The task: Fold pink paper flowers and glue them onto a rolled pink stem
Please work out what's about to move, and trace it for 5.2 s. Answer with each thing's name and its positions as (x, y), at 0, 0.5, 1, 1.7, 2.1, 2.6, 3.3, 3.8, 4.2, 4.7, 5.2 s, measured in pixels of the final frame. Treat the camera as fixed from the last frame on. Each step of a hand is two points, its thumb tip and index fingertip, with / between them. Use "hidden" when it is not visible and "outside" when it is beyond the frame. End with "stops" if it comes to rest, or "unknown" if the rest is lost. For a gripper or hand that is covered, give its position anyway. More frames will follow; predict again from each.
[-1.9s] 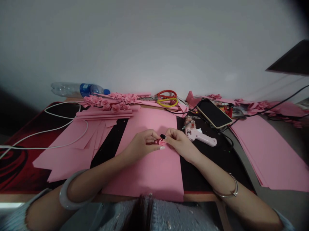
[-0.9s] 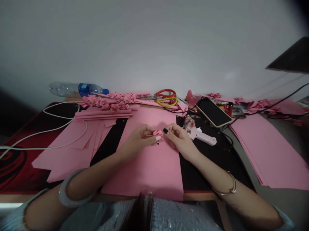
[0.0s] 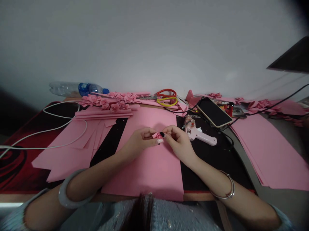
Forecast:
small pink paper flower: (158, 137) (159, 139) (160, 143) (158, 135) (159, 133) (158, 136) (158, 136) (159, 136) stops
left hand: (163, 142)/(160, 137) (163, 145)/(160, 139) (162, 147)/(161, 143) (161, 139)/(159, 134) (161, 136)/(159, 133) (163, 141)/(159, 137) (163, 140)/(158, 138) (163, 140)/(158, 138) (165, 142)/(159, 139) (163, 144)/(159, 139) (161, 145)/(160, 138)
right hand: (163, 134)/(163, 135) (161, 133)/(166, 140) (162, 137)/(169, 142) (167, 130)/(169, 133) (162, 134)/(165, 134) (162, 133)/(165, 137) (162, 134)/(165, 137) (162, 132)/(168, 137) (162, 132)/(170, 138) stops

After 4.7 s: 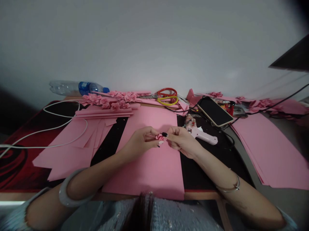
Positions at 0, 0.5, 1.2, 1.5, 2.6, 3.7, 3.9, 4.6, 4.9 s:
small pink paper flower: (161, 138) (160, 138) (161, 133) (159, 135) (160, 139) (157, 132) (156, 131) (153, 126) (152, 125)
left hand: (164, 144)/(160, 138) (162, 145)/(161, 137) (161, 136)/(162, 133) (162, 139)/(162, 135) (163, 144)/(163, 137) (155, 125)/(158, 127) (155, 124)/(157, 126) (148, 120)/(152, 121) (148, 120)/(151, 121)
right hand: (164, 135)/(171, 139) (164, 136)/(172, 139) (163, 135)/(166, 135) (164, 131)/(168, 137) (165, 136)/(172, 140) (166, 133)/(167, 132) (166, 132)/(166, 131) (171, 126)/(170, 131) (172, 127)/(170, 131)

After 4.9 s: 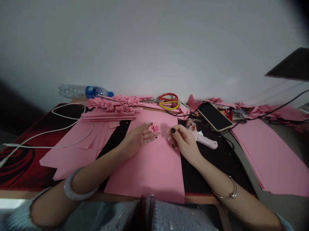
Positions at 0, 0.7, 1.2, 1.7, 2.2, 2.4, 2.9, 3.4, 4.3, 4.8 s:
small pink paper flower: (154, 128) (154, 129) (154, 128) (154, 130) (153, 130) (152, 130) (148, 125) (148, 124) (148, 126) (133, 112)
left hand: (150, 123)/(153, 124) (151, 124)/(155, 123) (153, 126)/(154, 123) (154, 128)/(156, 127) (155, 129)/(155, 131) (154, 127)/(155, 130) (149, 123)/(149, 124) (147, 121)/(149, 122) (150, 124)/(150, 125) (131, 110)/(133, 111)

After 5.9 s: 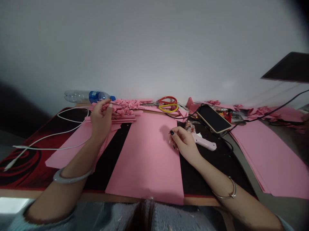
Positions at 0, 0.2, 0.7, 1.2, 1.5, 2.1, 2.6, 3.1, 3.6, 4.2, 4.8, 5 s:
long rolled pink paper strip: hidden hidden hidden hidden hidden hidden (143, 122) (145, 127) (145, 126) (146, 128) (143, 126) (143, 126)
pale pink hot glue gun: (198, 138) (198, 138) (198, 138) (198, 138) (198, 138) (198, 138) (198, 138) (192, 134) (191, 133) (183, 145) (186, 139) (185, 139)
small pink paper scrap: hidden hidden hidden hidden hidden hidden hidden hidden hidden (176, 155) (176, 145) (175, 146)
left hand: (113, 104)/(111, 99) (120, 109)/(120, 104) (145, 133)/(150, 130) (147, 135)/(152, 134) (147, 135)/(152, 134) (138, 126)/(143, 121) (146, 125)/(150, 121) (148, 126)/(153, 126) (148, 126)/(148, 125) (151, 127)/(149, 128) (147, 125)/(146, 125) (147, 125)/(147, 125)
right hand: (171, 132)/(171, 135) (172, 133)/(171, 135) (167, 138)/(163, 137) (171, 119)/(164, 119) (155, 118)/(149, 113) (139, 113)/(139, 112) (152, 136)/(152, 130) (197, 136)/(193, 129) (195, 141)/(193, 135) (180, 157)/(174, 152) (181, 148)/(182, 149) (181, 148)/(178, 146)

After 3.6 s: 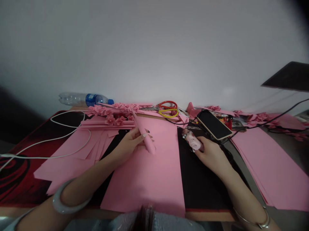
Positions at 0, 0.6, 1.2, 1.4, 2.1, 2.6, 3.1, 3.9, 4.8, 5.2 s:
long rolled pink paper strip: (144, 133) (146, 135) (142, 132) (142, 132) (152, 141) (150, 138) (145, 138) (157, 140) (131, 130) (126, 122)
pale pink hot glue gun: (193, 141) (186, 156) (188, 149) (188, 150) (184, 147) (185, 146) (192, 143) stops
small pink paper scrap: hidden (177, 165) (177, 154) (176, 155) (171, 150) (169, 149) (153, 136) (131, 143) (130, 149) (129, 135)
left hand: (148, 134)/(148, 132) (151, 135)/(149, 135) (146, 132)/(146, 132) (147, 132)/(146, 131) (165, 152)/(159, 148) (162, 151)/(154, 147) (152, 142)/(151, 136) (157, 152)/(158, 153) (130, 143)/(129, 142) (126, 131)/(126, 134)
right hand: (196, 148)/(194, 141) (181, 167)/(175, 161) (182, 157)/(183, 158) (182, 157)/(179, 154) (177, 153)/(175, 152) (178, 152)/(177, 150) (184, 148)/(183, 144) (186, 147)/(186, 144) stops

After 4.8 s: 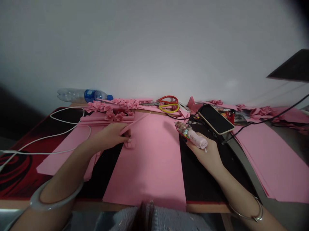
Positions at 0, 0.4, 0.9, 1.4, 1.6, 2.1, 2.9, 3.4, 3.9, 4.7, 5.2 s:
long rolled pink paper strip: (130, 125) (125, 117) (127, 117) (132, 128) (125, 121) (77, 93) (146, 135) (147, 134) (146, 133) (148, 133) (157, 132)
pale pink hot glue gun: (194, 137) (194, 137) (194, 137) (194, 137) (194, 137) (193, 138) (191, 144) (193, 144) (189, 151) (193, 141) (190, 144)
small pink paper scrap: (129, 144) (129, 130) (128, 140) (127, 146) (128, 138) hidden hidden hidden hidden hidden hidden
left hand: (130, 138)/(129, 138) (126, 127)/(126, 129) (129, 127)/(129, 129) (131, 143)/(127, 142) (130, 133)/(130, 129) (93, 101)/(98, 101) (150, 134)/(152, 135) (153, 137)/(155, 136) (152, 134)/(152, 135) (149, 129)/(149, 130) (159, 127)/(159, 129)
right hand: (188, 142)/(187, 139) (188, 142)/(187, 139) (188, 142)/(188, 140) (188, 142)/(188, 140) (188, 142)/(188, 140) (187, 143)/(187, 141) (186, 151)/(183, 145) (187, 153)/(181, 144) (183, 160)/(177, 150) (203, 148)/(195, 136) (178, 149)/(174, 130)

